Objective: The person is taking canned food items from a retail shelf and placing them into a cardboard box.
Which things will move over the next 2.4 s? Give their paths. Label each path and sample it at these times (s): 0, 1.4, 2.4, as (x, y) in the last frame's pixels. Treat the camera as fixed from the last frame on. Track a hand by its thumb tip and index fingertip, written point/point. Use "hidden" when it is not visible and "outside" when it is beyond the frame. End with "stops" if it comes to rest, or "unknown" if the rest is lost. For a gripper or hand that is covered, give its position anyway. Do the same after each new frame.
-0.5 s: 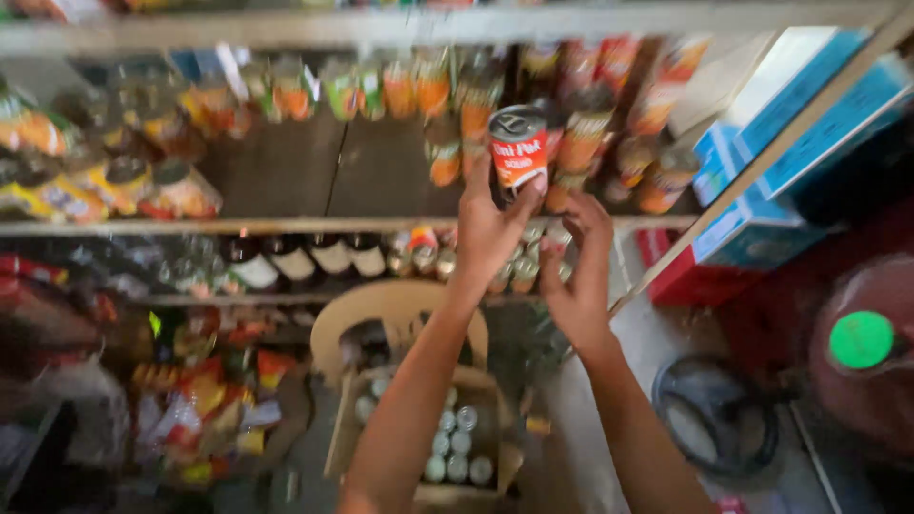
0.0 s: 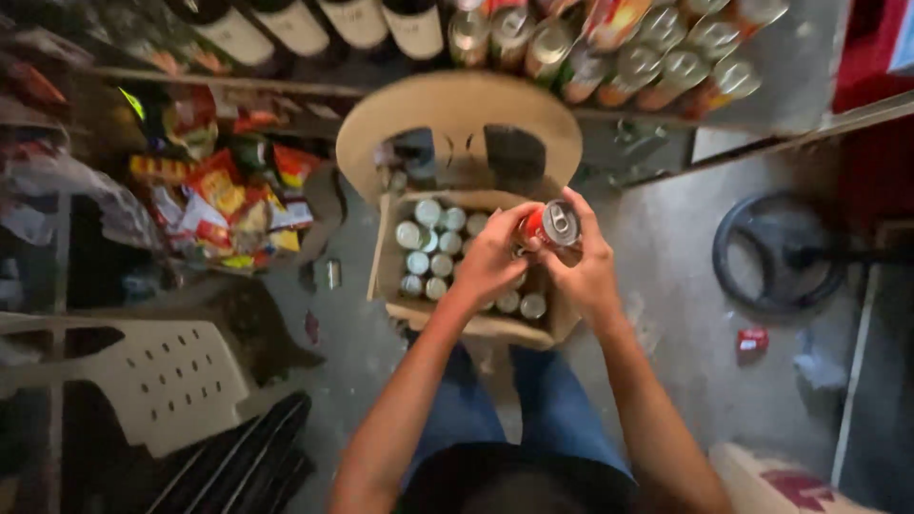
red Uni Pak squid can: (550, 226) (517, 228) hidden
left hand: (529, 255)/(533, 204) (511, 235)/(515, 194) (553, 100)/outside
right hand: (533, 242)/(566, 192) (518, 239)/(526, 202) outside

